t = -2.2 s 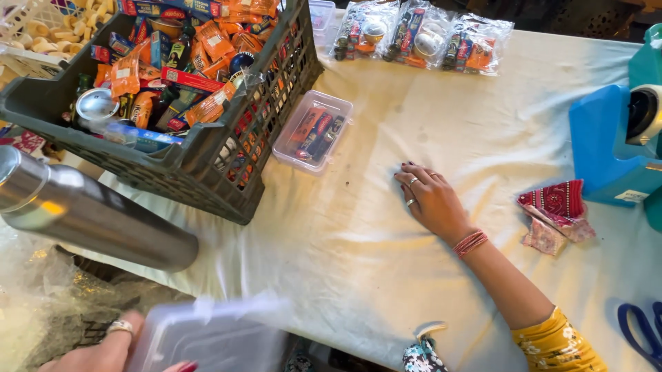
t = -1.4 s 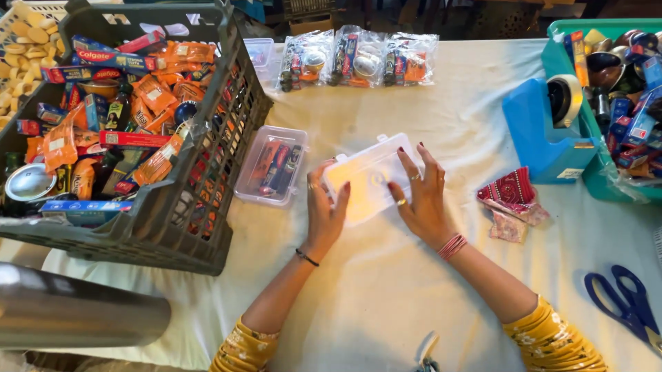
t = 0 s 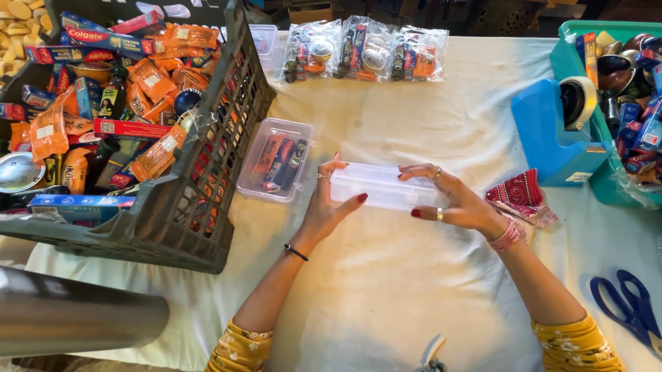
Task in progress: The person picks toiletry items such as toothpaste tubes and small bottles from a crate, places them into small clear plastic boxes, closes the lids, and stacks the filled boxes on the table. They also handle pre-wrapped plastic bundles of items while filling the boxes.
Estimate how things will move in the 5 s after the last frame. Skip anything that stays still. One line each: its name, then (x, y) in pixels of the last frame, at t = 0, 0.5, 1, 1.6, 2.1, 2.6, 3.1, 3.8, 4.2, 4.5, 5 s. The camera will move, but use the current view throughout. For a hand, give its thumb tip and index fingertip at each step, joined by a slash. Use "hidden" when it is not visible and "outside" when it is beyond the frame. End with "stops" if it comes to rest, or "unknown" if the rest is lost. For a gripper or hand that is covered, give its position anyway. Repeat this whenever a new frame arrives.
clear plastic hinged box: (383, 187) (398, 195) (410, 185) (389, 183) (402, 182) (406, 191) (401, 192) (409, 200) (410, 193) (405, 187) (408, 183)
wrapped toiletry bundle with toothpaste and silver bowl: (365, 49) (365, 49) (365, 49) (376, 61) (414, 18) (420, 188) (402, 211) (408, 213) (411, 207) (408, 204) (415, 200)
left hand: (364, 197)/(343, 164) (377, 222)/(338, 152) (391, 242)/(361, 160) (391, 241)/(354, 170) (395, 243)/(354, 169) (399, 243)/(356, 168) (397, 246)/(355, 170) (412, 253)/(398, 203) (403, 236)/(387, 190) (398, 230)/(386, 194) (402, 227)/(345, 182)
right hand: (420, 215)/(403, 182) (444, 212)/(427, 190) (443, 85)/(434, 102) (399, 54)/(406, 54) (460, 12)/(449, 11) (467, 174)/(438, 163) (386, 186)/(377, 175) (419, 215)/(408, 190) (439, 191)/(430, 179) (435, 196)/(425, 179) (517, 154)/(483, 134)

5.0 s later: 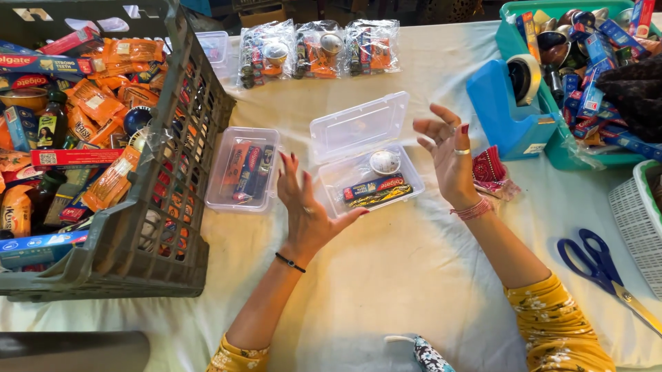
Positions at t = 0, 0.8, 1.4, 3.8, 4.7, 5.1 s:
clear plastic hinged box: (366, 165) (368, 175) (232, 153) (238, 161) stops
clear plastic box with red sticker: hidden hidden hidden hidden (367, 186) (368, 168)
wrapped toiletry bundle with toothpaste and silver bowl: (374, 181) (370, 175) (235, 149) (241, 158) stops
left hand: (367, 209)/(303, 170) (359, 214)/(365, 187) (263, 178)/(240, 157) unknown
right hand: (464, 126)/(433, 112) (439, 136)/(419, 150) (431, 139)/(416, 145) (419, 149)/(412, 149) (397, 180)/(392, 151) (382, 198)/(383, 156)

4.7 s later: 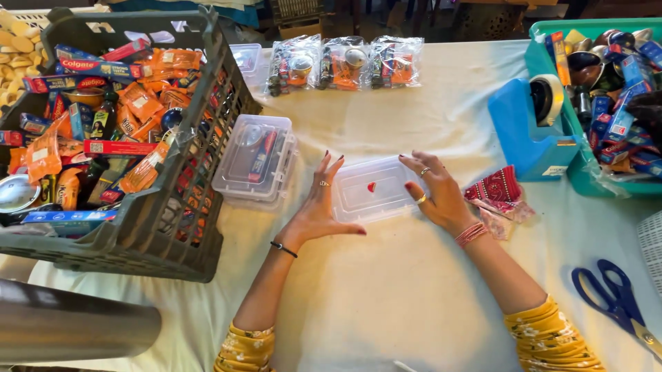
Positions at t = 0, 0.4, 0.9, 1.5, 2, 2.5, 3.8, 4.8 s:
clear plastic box with red sticker: (374, 189) (377, 173) (380, 175) (369, 180) (375, 167) (371, 162) (372, 176) (366, 177)
wrapped toiletry bundle with orange sachet: (395, 63) (395, 63) (395, 63) (395, 63) (395, 63) (412, 71) (382, 190) (373, 194)
left hand: (363, 234)/(341, 159) (346, 201)/(335, 203) (201, 333)/(164, 262) (357, 217)/(326, 148) (368, 226)/(335, 147) (372, 229)/(337, 150) (366, 233)/(334, 152) (379, 229)/(372, 187)
right hand: (405, 185)/(401, 157) (389, 203)/(393, 161) (389, 201)/(394, 161) (391, 202)/(399, 168) (415, 96)/(423, 106) (431, 65)/(437, 68) (384, 170)/(378, 166) (384, 203)/(389, 173)

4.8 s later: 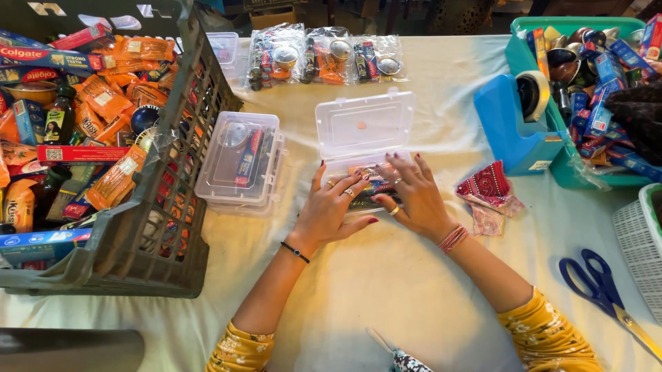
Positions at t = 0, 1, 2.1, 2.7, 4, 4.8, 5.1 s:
clear plastic box with red sticker: (365, 168) (382, 187) (243, 144) stops
clear plastic hinged box: hidden hidden hidden hidden outside (365, 161) (379, 174)
wrapped toiletry bundle with orange sachet: (370, 186) (382, 187) (246, 143) stops
left hand: (375, 221)/(366, 178) (373, 233)/(370, 184) (274, 219)/(226, 184) outside outside (356, 175)/(331, 160) (338, 186)/(322, 147)
right hand: (379, 195)/(382, 164) (420, 157)/(414, 168) (438, 149)/(423, 155) (440, 144)/(423, 152) (435, 146)/(417, 158) (390, 194)/(395, 155) (419, 184)/(398, 163)

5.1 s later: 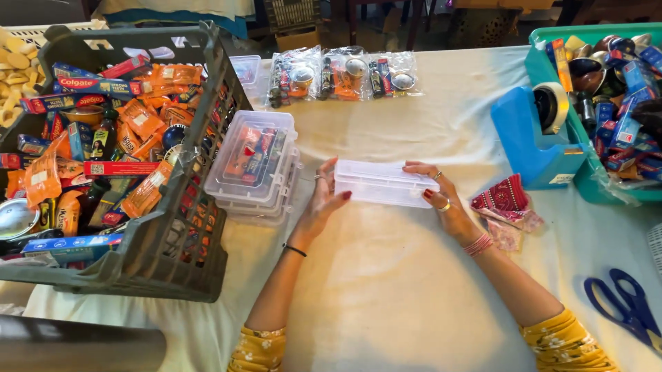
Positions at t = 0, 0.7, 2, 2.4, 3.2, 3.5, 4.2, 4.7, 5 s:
clear plastic hinged box: (386, 184) (410, 193) (426, 200) (416, 206) (411, 201) (402, 200) (405, 196) (403, 198) (411, 202)
wrapped toiletry bundle with toothpaste and silver bowl: (294, 75) (294, 75) (309, 79) (308, 42) (414, 221) (407, 217) (414, 219) (412, 217) (415, 213)
left hand: (347, 195)/(333, 157) (360, 223)/(369, 170) (375, 206)/(382, 181) (374, 209)/(384, 189) (372, 205)/(382, 175) (363, 206)/(373, 173) (391, 230)/(397, 210) (368, 198)/(340, 166) (367, 203)/(361, 174)
right hand: (426, 193)/(407, 172) (480, 154)/(448, 172) (335, 54)/(329, 70) (347, 55)/(335, 43) (424, 196)/(404, 191) (415, 192)/(398, 181) (437, 231)/(429, 201) (447, 215)/(447, 183) (472, 192)/(463, 169)

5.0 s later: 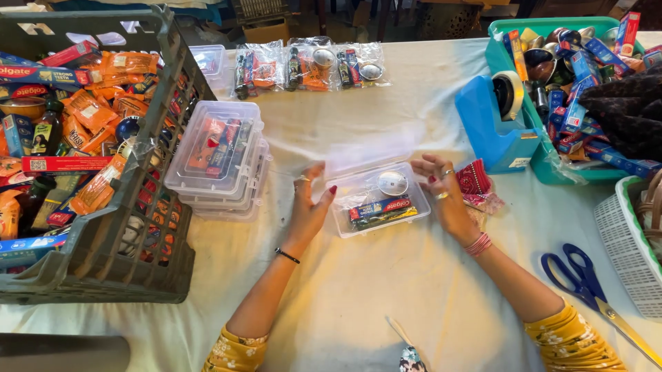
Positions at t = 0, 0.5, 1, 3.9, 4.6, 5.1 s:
clear plastic hinged box: (376, 190) (393, 201) (373, 169) (205, 128) stops
wrapped toiletry bundle with toothpaste and silver bowl: (380, 200) (394, 202) (375, 171) (211, 126) stops
left hand: (334, 193)/(327, 164) (354, 236)/(379, 200) (363, 218)/(353, 165) unknown
right hand: (431, 177)/(424, 157) (445, 164)/(422, 168) (441, 165)/(423, 167) (424, 172)/(410, 174) (398, 201)/(408, 163) (396, 209)/(403, 174)

